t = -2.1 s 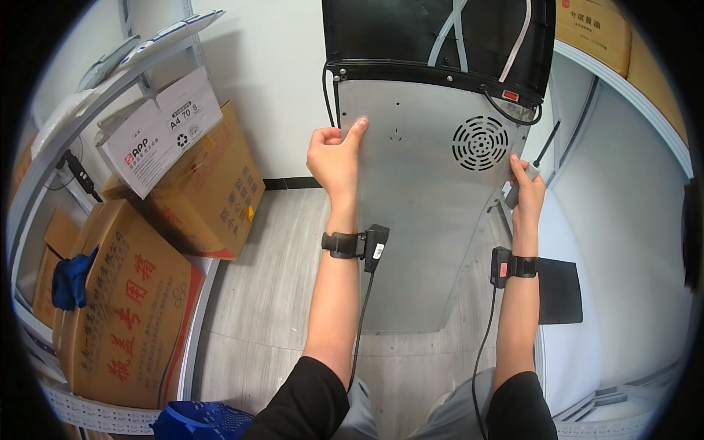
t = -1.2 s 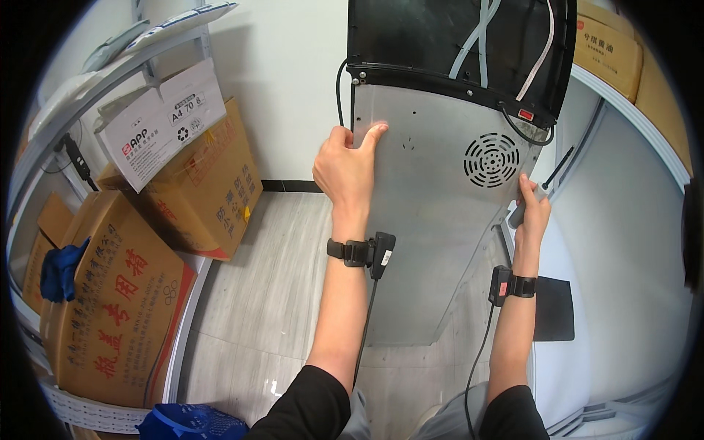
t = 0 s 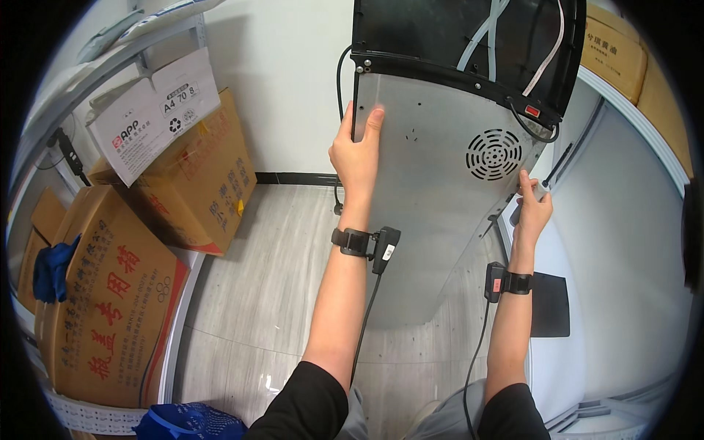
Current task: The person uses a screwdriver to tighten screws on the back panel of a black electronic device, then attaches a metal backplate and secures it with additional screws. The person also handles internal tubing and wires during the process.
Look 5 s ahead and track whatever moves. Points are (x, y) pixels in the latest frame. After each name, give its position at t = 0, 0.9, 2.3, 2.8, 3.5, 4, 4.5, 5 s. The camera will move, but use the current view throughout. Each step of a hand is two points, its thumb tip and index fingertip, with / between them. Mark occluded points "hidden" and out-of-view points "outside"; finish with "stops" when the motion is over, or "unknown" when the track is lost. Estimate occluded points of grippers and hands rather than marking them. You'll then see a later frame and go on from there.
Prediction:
gray-handled screwdriver: (541, 189) (543, 189) (543, 188) (543, 188) (539, 187) (562, 193) (437, 218) (410, 178)
left hand: (383, 110)/(354, 109) (382, 110)/(369, 115) (384, 118)/(370, 120) (375, 133)/(350, 107) (372, 131)/(358, 118) (377, 131)/(354, 113) (385, 132)/(358, 110) (389, 133)/(361, 108)
right hand: (523, 173)/(527, 182) (525, 172)/(527, 176) (526, 171)/(527, 175) (524, 170)/(523, 175) (524, 169)/(522, 177) (544, 180)/(541, 180) (431, 252)/(433, 221) (421, 215)/(427, 180)

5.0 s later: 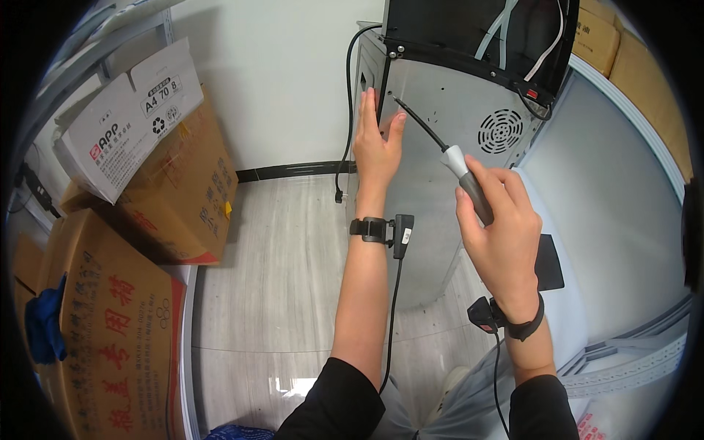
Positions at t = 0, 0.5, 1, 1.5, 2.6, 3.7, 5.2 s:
gray-handled screwdriver: (454, 159) (445, 150) (431, 140) (434, 136) (440, 130) stops
right hand: (467, 193)/(472, 161) (458, 181)/(463, 153) (453, 182)/(456, 150) (458, 177)/(468, 143) (464, 167)/(479, 139) (465, 166)/(478, 139) (460, 161)/(472, 143)

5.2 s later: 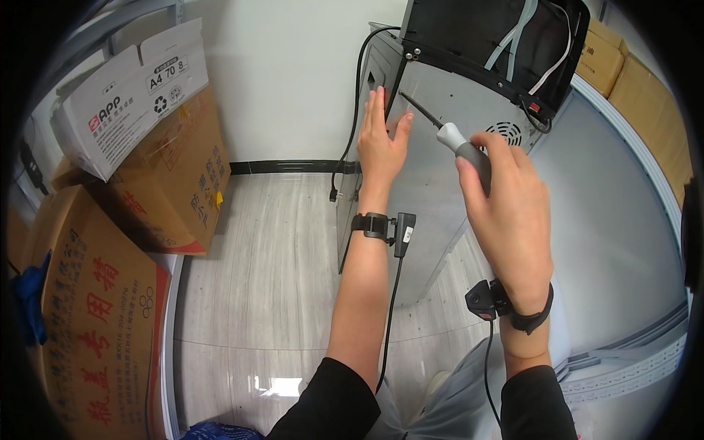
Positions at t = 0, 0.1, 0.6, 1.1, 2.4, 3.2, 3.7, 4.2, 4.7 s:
gray-handled screwdriver: (451, 136) (446, 136) (443, 142) (533, 141) (513, 168) stops
right hand: (469, 162)/(481, 147) (468, 156)/(478, 148) (451, 175)/(471, 162) (513, 162)/(531, 156) (501, 159)/(502, 160) stops

